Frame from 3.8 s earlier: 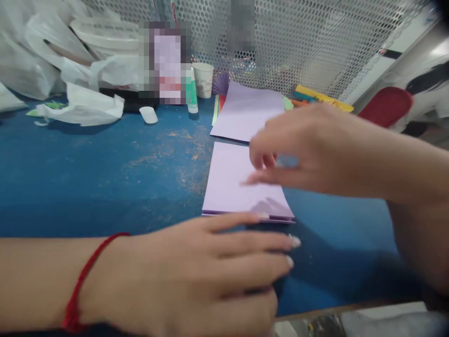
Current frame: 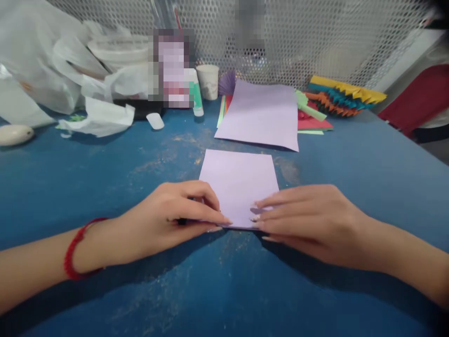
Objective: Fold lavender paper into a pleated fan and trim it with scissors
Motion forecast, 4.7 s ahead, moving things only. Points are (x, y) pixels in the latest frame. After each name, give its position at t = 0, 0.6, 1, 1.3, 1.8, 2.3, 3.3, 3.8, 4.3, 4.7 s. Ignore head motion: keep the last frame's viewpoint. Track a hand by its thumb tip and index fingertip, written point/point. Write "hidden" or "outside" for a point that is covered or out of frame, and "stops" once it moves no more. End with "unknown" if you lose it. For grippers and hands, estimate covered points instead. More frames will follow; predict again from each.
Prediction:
lavender paper with pleated edge: (238, 187) (237, 190) (237, 191) (240, 191) (235, 193) (236, 192) (239, 191) (238, 191) (248, 188) (240, 190)
left hand: (215, 224)/(232, 225) (221, 227)/(232, 224) (223, 223)/(238, 199) (223, 225)/(241, 191) (217, 211)/(227, 171) (210, 216)/(234, 186) (205, 215)/(243, 217) (210, 228)/(246, 229) (209, 237)/(239, 227) (183, 301)/(222, 228)
right hand: (273, 225)/(257, 230) (259, 227)/(243, 186) stops

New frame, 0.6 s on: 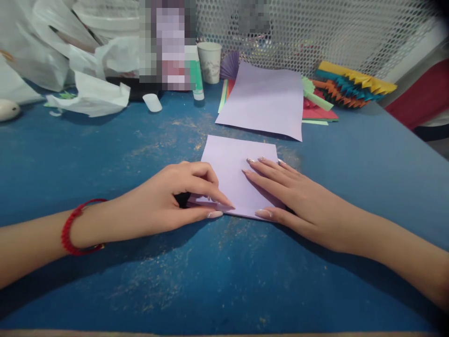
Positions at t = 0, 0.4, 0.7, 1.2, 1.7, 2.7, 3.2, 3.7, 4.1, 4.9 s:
lavender paper with pleated edge: (237, 177) (237, 178) (240, 178) (236, 180) (236, 178) (239, 178) (239, 178) (249, 175) (241, 177) (238, 178)
left hand: (220, 212)/(232, 210) (222, 208)/(238, 185) (222, 209)/(242, 178) (216, 196)/(228, 157) (210, 201)/(235, 172) (204, 201)/(242, 203) (209, 213)/(246, 214) (207, 221)/(238, 214) (181, 279)/(221, 213) (167, 234)/(203, 211)

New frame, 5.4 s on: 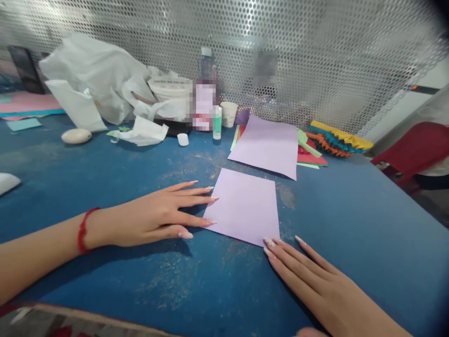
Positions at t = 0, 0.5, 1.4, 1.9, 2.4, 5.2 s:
lavender paper with pleated edge: (243, 207) (244, 206) (227, 201) stops
white tissue pack: (76, 107) (76, 107) (76, 107) (134, 131) (205, 160) (111, 113)
left hand: (188, 236)/(214, 225) (167, 315)/(215, 249) unknown
right hand: (285, 336)/(266, 257) (281, 317)/(263, 257) (268, 235)/(247, 196) (271, 133)/(244, 136) (189, 135)/(183, 149) (176, 203)/(208, 204)

